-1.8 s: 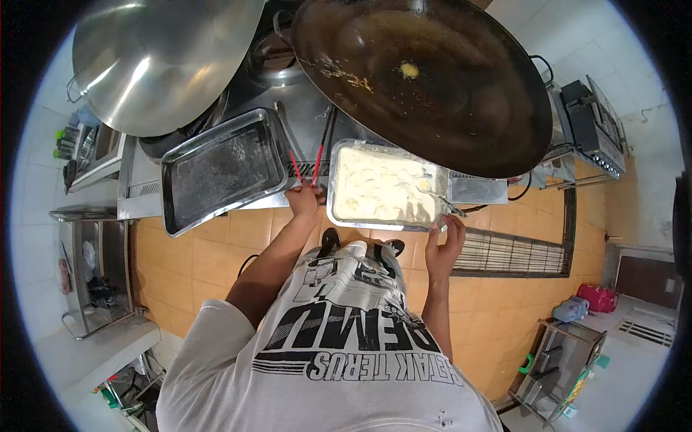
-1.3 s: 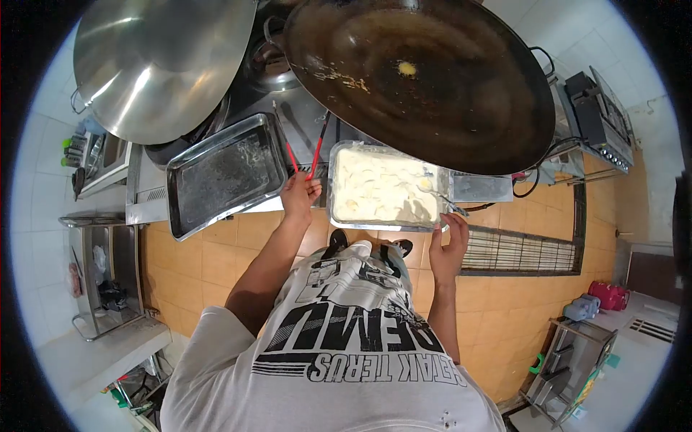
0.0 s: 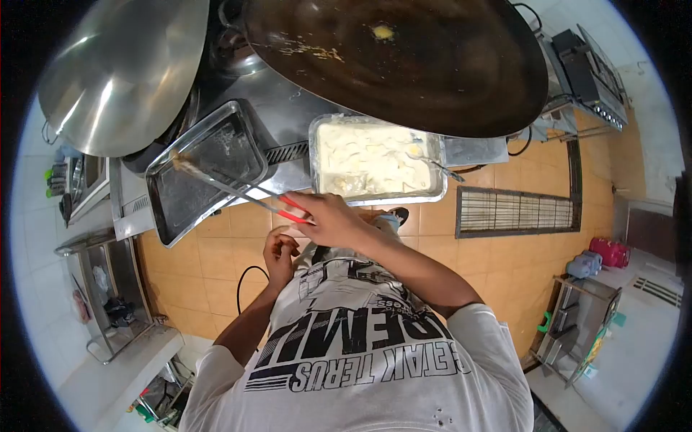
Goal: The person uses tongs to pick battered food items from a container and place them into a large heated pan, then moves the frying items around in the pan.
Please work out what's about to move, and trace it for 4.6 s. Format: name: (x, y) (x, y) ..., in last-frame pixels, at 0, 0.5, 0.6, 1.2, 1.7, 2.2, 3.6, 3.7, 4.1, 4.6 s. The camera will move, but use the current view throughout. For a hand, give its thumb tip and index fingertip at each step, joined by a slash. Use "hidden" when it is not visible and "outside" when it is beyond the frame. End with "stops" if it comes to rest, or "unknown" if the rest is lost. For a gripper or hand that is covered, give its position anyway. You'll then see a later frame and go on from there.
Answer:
metal tongs with red handles: (247, 192) (426, 201) (423, 204) (407, 189) (402, 183) (403, 178) (399, 186) (398, 184) (401, 187) (419, 167)
battered food slice: hidden hidden hidden hidden hidden hidden (350, 156) (350, 154) (352, 154) (317, 101)
left hand: (288, 242)/(284, 225) (297, 207)/(302, 201) (298, 195)/(303, 188) (305, 183)/(304, 174) (307, 183)/(308, 174) stops
right hand: (299, 227)/(289, 189) (454, 254)/(461, 230) (456, 253)/(464, 227) (452, 227)/(452, 195) (446, 214)/(444, 188) (446, 206)/(446, 185) (428, 223)/(428, 207) (425, 220)/(426, 204) (428, 224)/(429, 213) (481, 248)/(475, 213)

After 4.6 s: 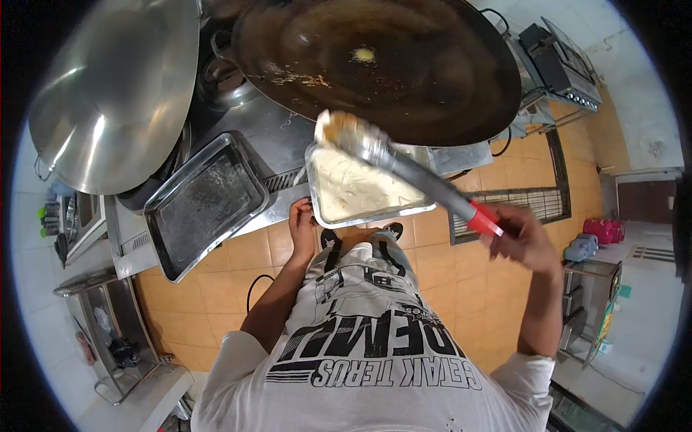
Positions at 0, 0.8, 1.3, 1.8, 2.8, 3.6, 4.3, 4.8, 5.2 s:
metal tongs with red handles: (419, 178) (408, 79) (391, 79) (407, 72) (390, 71) (401, 61) (442, 67) (478, 76) (507, 168)
battered food slice: (325, 127) (348, 68) (334, 76) (338, 83) (341, 79) (363, 68) stops
right hand: (483, 241)/(474, 211) (437, 93)/(437, 89) (414, 88)/(418, 82) (432, 78)/(433, 82) (410, 68)/(416, 78) (416, 64)/(421, 71) (465, 71)/(465, 82) (507, 87)/(502, 102) (555, 216)/(534, 225)

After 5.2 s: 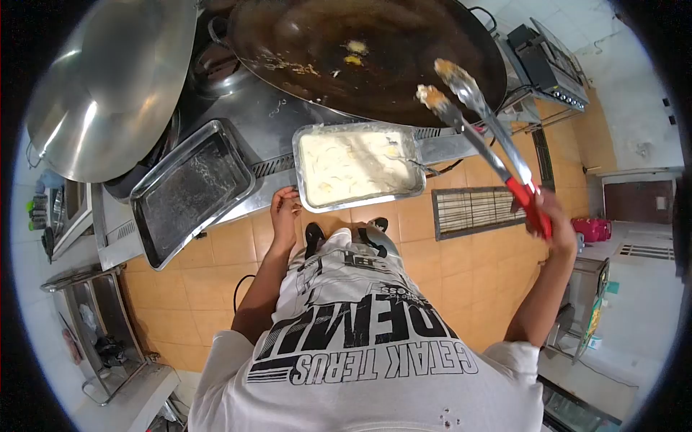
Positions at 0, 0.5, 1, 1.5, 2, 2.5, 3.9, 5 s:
metal tongs with red handles: (492, 146) (456, 213) (428, 178) (430, 178) (426, 179) (438, 177) (407, 176) (406, 198)
right hand: (542, 191)/(521, 202) (487, 253)/(473, 248) (451, 213)/(457, 197) (450, 210)/(456, 193) (452, 210)/(458, 197) (465, 207)/(467, 190) (438, 201)/(439, 183) (442, 231)/(440, 230)

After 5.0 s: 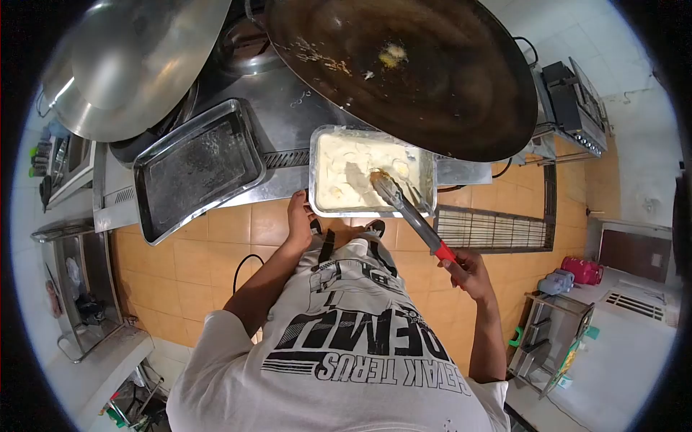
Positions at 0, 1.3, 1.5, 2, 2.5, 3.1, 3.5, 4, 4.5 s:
metal tongs with red handles: (416, 221) (416, 221) (413, 226) (409, 232) (463, 153) (479, 107) (485, 104) (460, 105) (463, 98)
battered food slice: (375, 177) (378, 169) (372, 172) (371, 174) (397, 67) (434, 84) (446, 81) (416, 93) (413, 84)
right hand: (444, 261)/(442, 258) (442, 259)/(431, 258) (446, 262)/(428, 266) (439, 265)/(420, 273) (522, 229)/(496, 236) (500, 113)/(502, 129) (506, 121)/(516, 133) (489, 125)/(506, 121) (491, 118)/(512, 116)

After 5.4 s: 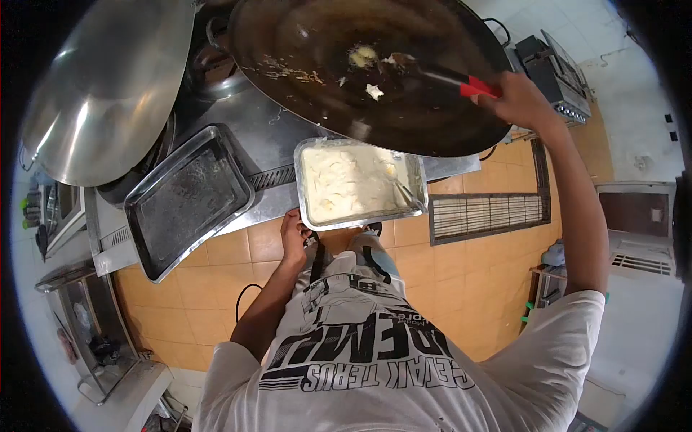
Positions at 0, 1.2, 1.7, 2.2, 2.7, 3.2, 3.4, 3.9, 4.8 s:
metal tongs with red handles: (446, 78) (420, 85) (420, 73) (468, 52) (486, 91) (481, 103) (491, 117) (502, 210) (419, 205)
battered food slice: (374, 92) (374, 87) (370, 78) (373, 72) stops
right hand: (481, 98)/(493, 91) (455, 98)/(459, 90) (454, 84)/(462, 75) (504, 85)/(510, 72) (509, 133)/(516, 122) (507, 141)/(514, 127) (518, 170)/(514, 167) (515, 269)/(490, 249) (442, 238)/(448, 216)

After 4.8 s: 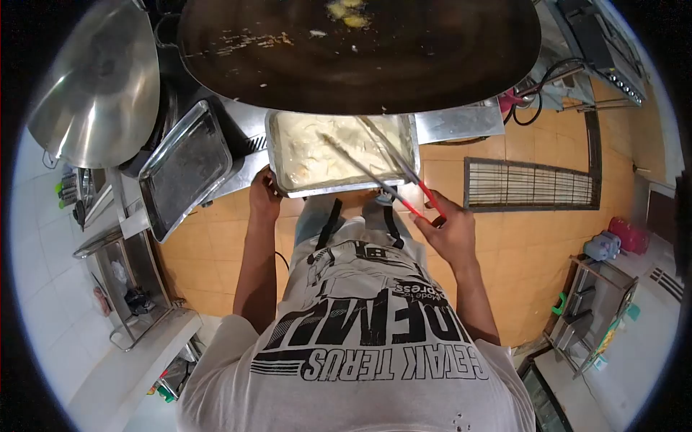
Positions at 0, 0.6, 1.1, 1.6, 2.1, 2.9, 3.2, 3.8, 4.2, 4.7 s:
metal tongs with red handles: (390, 175) (378, 196) (382, 198) (383, 183) (384, 187) (370, 193) (372, 190) (381, 185) (385, 192) (377, 197)
left hand: (266, 170)/(269, 173) (268, 166)/(277, 163) (270, 165)/(277, 161) (274, 164)/(281, 159) stops
right hand: (417, 218)/(430, 192) (395, 248)/(418, 228) (402, 246)/(419, 229) (412, 230)/(422, 217) (412, 235)/(421, 218) (392, 243)/(404, 226) (396, 235)/(408, 225) (408, 235)/(411, 233) (418, 238)/(409, 240) (410, 238)/(400, 241)

